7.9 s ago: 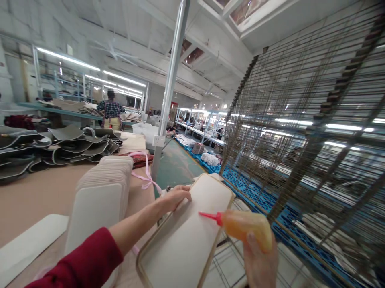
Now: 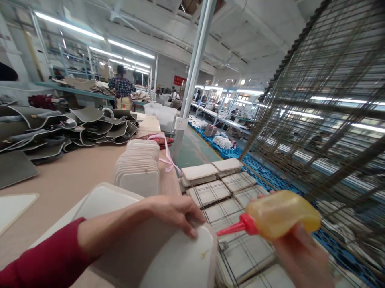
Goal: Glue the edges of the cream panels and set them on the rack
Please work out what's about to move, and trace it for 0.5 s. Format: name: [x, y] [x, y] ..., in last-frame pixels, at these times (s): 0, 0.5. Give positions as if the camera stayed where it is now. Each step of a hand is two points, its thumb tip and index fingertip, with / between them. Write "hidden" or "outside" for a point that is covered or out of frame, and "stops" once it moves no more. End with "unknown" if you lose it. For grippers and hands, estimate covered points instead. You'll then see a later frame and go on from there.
glue squeeze bottle with red nozzle: [278, 215] [288, 230]
cream rounded panel: [177, 262] [185, 277]
left hand: [205, 250]/[198, 243] [210, 270]/[216, 263]
right hand: [294, 217]/[279, 197] [311, 237]/[282, 198]

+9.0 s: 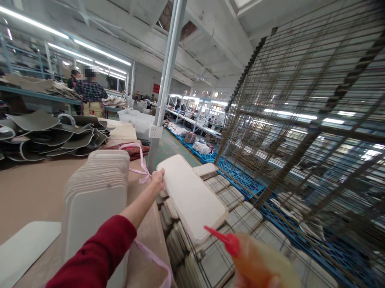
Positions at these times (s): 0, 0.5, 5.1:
cream rounded panel: [192, 204] [205, 201] [170, 241]

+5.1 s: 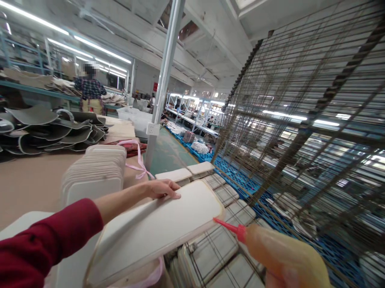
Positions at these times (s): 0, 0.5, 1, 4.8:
glue squeeze bottle with red nozzle: hidden [264, 240] [250, 236] [247, 252]
cream rounded panel: [159, 228] [153, 230] [151, 231] hidden
left hand: [180, 200]/[183, 201] [176, 198]/[178, 199] [173, 195]/[174, 197] unknown

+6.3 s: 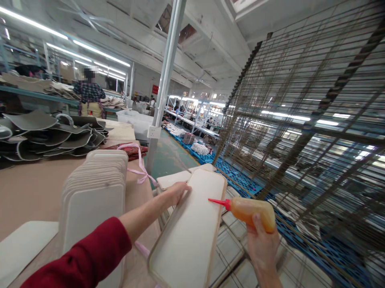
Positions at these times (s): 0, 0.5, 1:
glue squeeze bottle with red nozzle: [250, 213] [241, 236] [233, 224]
cream rounded panel: [192, 228] [186, 230] [181, 227]
left hand: [193, 190]/[192, 189] [189, 195]/[194, 189] [184, 193]/[190, 186]
right hand: [256, 211]/[260, 208] [243, 241]/[251, 229] [237, 227]/[245, 220]

